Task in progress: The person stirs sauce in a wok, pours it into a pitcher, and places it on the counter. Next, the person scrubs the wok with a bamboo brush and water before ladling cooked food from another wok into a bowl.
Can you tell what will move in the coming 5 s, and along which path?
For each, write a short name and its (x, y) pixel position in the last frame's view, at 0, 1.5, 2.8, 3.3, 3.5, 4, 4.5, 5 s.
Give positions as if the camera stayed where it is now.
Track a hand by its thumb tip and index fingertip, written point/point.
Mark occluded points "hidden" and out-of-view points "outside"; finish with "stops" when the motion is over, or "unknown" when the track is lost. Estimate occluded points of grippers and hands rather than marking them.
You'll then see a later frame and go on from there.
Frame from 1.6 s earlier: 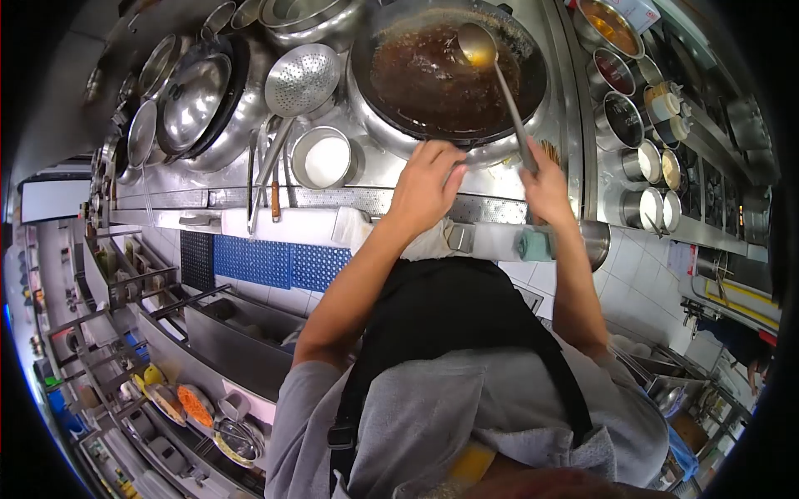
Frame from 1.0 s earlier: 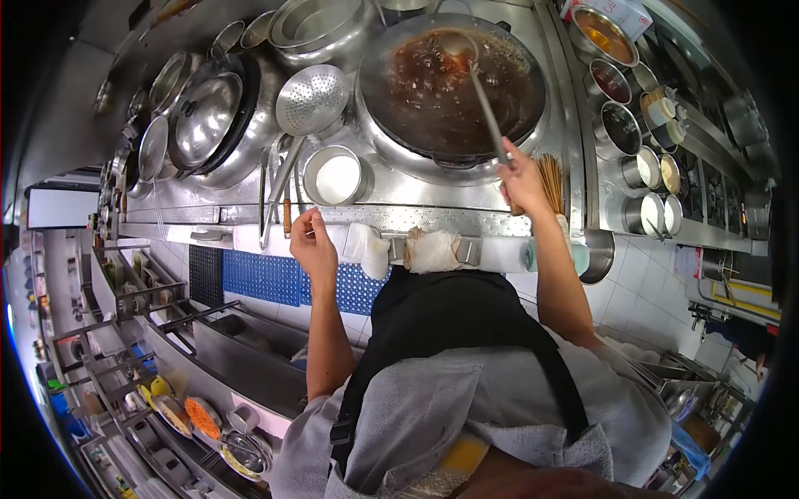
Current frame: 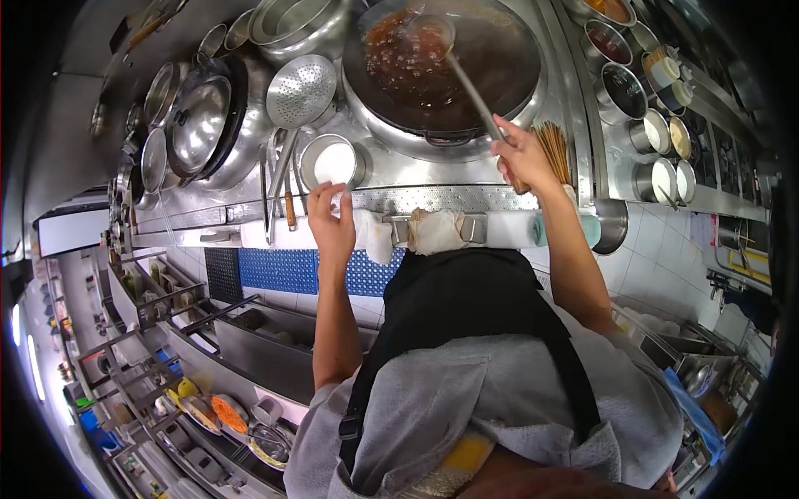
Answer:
long-handled steel ladle: (464, 82) (498, 71) (469, 68) (466, 77) (479, 108) (479, 115) (493, 101) (556, 152)
steel pot of white starch: (330, 163) (330, 163) (330, 163) (330, 163) (330, 163) (331, 163) (388, 177) (582, 94)
left hand: (345, 195)/(341, 187) (407, 78)/(408, 69) (261, 152)/(276, 72) (377, 158)/(377, 161) (309, 177)/(311, 179) (314, 184)/(314, 188) (341, 179)/(333, 185) (554, 53)/(542, 55)
right hand: (502, 147)/(501, 122) (522, 159)/(526, 124) (507, 154)/(509, 127) (498, 151)/(498, 125) (530, 171)/(525, 147) (521, 176)/(517, 150) (551, 162)/(541, 136) (551, 166)/(544, 144)

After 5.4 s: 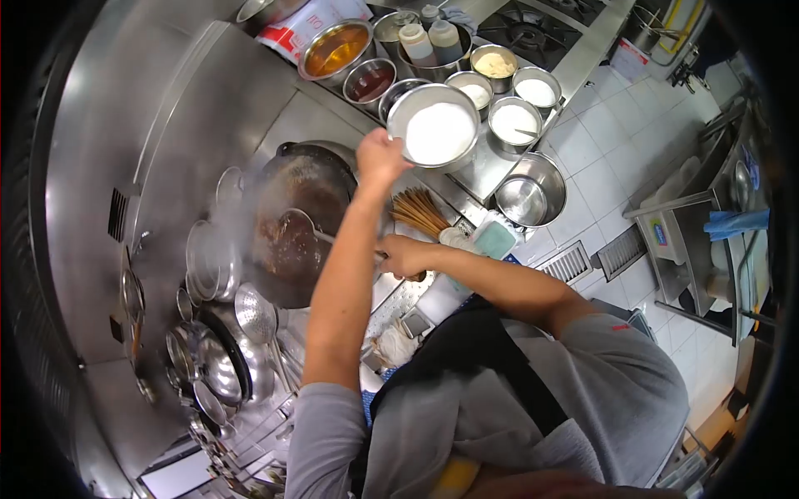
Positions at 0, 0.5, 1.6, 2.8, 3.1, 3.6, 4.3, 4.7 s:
long-handled steel ladle: (327, 238) (333, 237) (323, 258) (315, 262) (328, 265) (328, 253) (296, 263) (268, 243)
steel pot of white starch: (433, 126) (460, 138) (454, 145) stops
clear plastic pitcher: hidden hidden hidden (327, 473) (293, 408) (262, 362) (280, 349) (282, 348)
left hand: (398, 140)/(393, 149) (436, 148)/(433, 150) (375, 408)/(369, 396) (312, 482)/(313, 487) (289, 363)/(290, 360) (251, 361)/(244, 363) (294, 366)/(293, 369) (316, 380)/(307, 388)
right hand: (388, 268)/(373, 255) (382, 274)/(376, 273) (385, 258)/(368, 243) (356, 278)/(343, 258) (382, 279)/(366, 256) (381, 267)/(363, 247) (354, 292)/(339, 270) (369, 268)/(333, 243)

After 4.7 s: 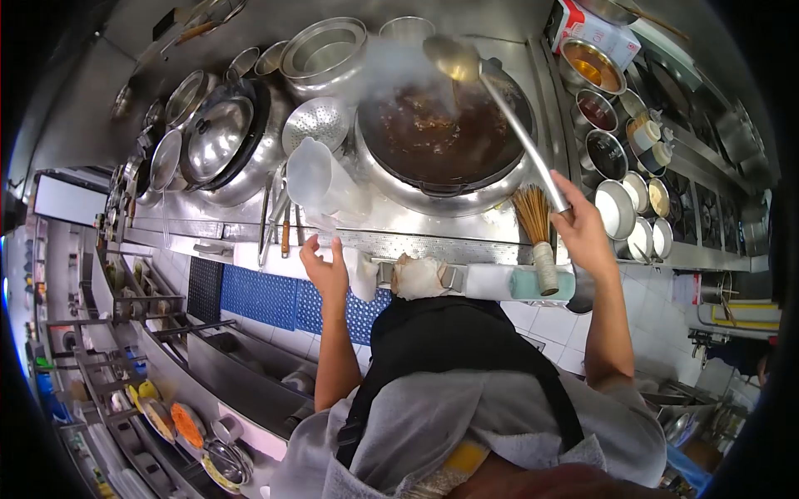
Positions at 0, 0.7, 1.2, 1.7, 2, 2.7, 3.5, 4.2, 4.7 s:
long-handled steel ladle: (504, 110) (422, 28) (410, 40) (509, 38) (502, 58) (482, 61) (459, 47) (420, 41) (409, 36)
black two-handled wok: (444, 122) (444, 122) (444, 122) (444, 122) (444, 122) (446, 128) (414, 134) (399, 138) (392, 135)
white folded cloth: (361, 273) (356, 267) (328, 276) (403, 235) (429, 195) (439, 208) (401, 247) (385, 257) (378, 258)
left hand: (339, 240)/(316, 237) (365, 281)/(346, 256) (322, 275)/(328, 262) (389, 224)/(405, 217) (421, 181)/(433, 186) (434, 193)/(437, 190) (391, 231)/(397, 233) (372, 241)/(380, 246) (367, 242)/(373, 250)
right hand: (557, 218)/(554, 175) (455, 65)/(451, 46) (427, 44)/(428, 44) (535, 79)/(534, 62) (542, 96)/(531, 83) (543, 105)/(524, 82) (557, 124)/(531, 69) (545, 123)/(514, 52) (533, 110)/(497, 43)

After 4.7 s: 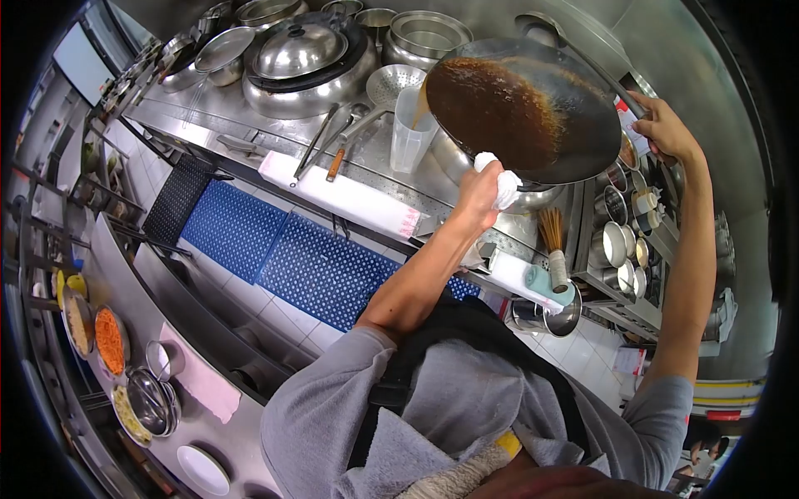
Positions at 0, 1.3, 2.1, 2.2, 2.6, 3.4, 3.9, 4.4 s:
long-handled steel ladle: (593, 65) (607, 54) (623, 57) (625, 55) (634, 48) (633, 41) (635, 39) (627, 30)
black two-handled wok: (523, 111) (537, 102) (551, 95) (553, 94) (559, 87) (556, 81) (553, 75) (542, 73)
white folded cloth: (501, 182) (505, 170) (512, 162) (513, 161) (513, 152) (494, 152) (482, 154) (465, 159)
left hand: (500, 165)/(504, 173) (507, 153)/(510, 161) (511, 141)/(518, 149) (512, 139)/(518, 146) (512, 129)/(521, 136) (496, 132)/(507, 142) (487, 135)/(498, 142) (465, 144)/(478, 150)
right hand: (638, 127)/(627, 93) (657, 127)/(647, 93) (672, 129)/(660, 94) (673, 128)/(661, 93) (679, 122)/(670, 87) (676, 110)/(668, 75) (673, 104)/(665, 67) (667, 98)/(657, 56)

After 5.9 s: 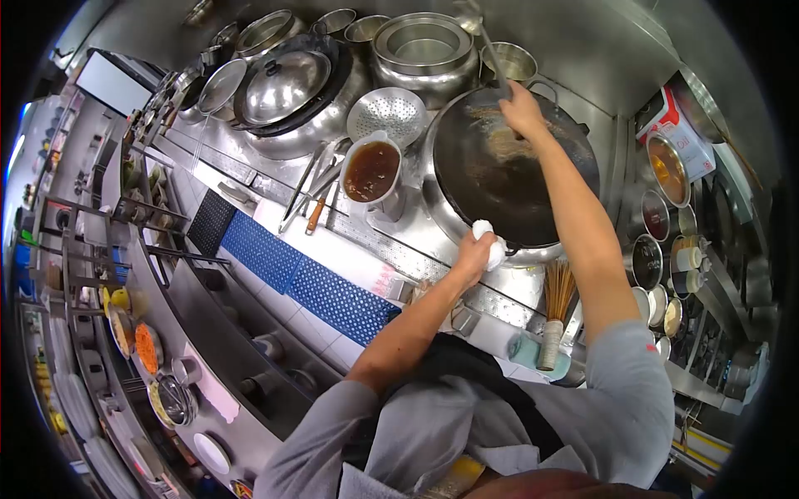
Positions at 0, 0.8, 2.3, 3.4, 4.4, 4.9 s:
long-handled steel ladle: (489, 52) (532, 164) (514, 213) hidden hidden hidden
clear plastic pitcher: (373, 177) (373, 177) (357, 180) (244, 280) (159, 455) hidden
white folded cloth: (489, 245) (373, 270) (382, 279) stops
left hand: (492, 235)/(496, 235) (373, 272)/(365, 253) (345, 187)/(354, 200) (219, 276)/(248, 282) (173, 480)/(174, 478) (180, 475)/(181, 473)
right hand: (503, 101)/(507, 84) (556, 202)/(553, 206) (526, 265)/(523, 262) (245, 174)/(255, 180) (140, 444)/(144, 446) (142, 425)/(145, 425)

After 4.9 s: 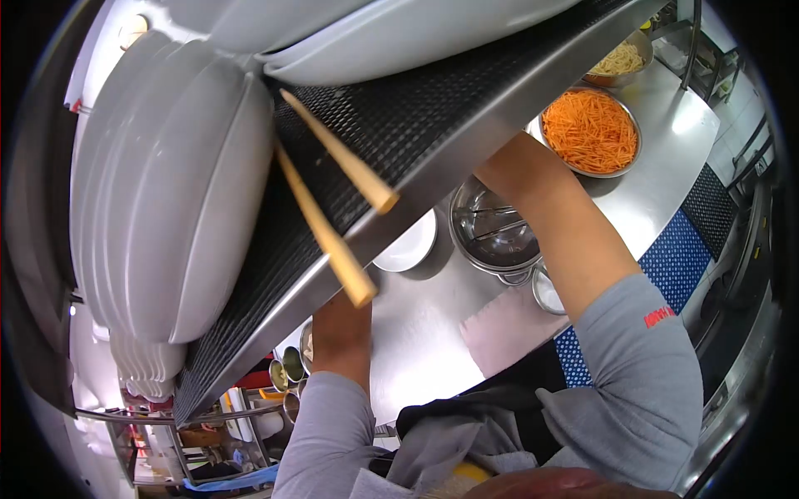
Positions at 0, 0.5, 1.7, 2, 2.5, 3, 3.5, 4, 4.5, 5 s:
left hand: (331, 170)/(336, 169) (349, 156)/(358, 153) (488, 465)/(495, 458) outside outside unknown
right hand: (418, 99)/(421, 106) (418, 101)/(425, 107) outside outside unknown

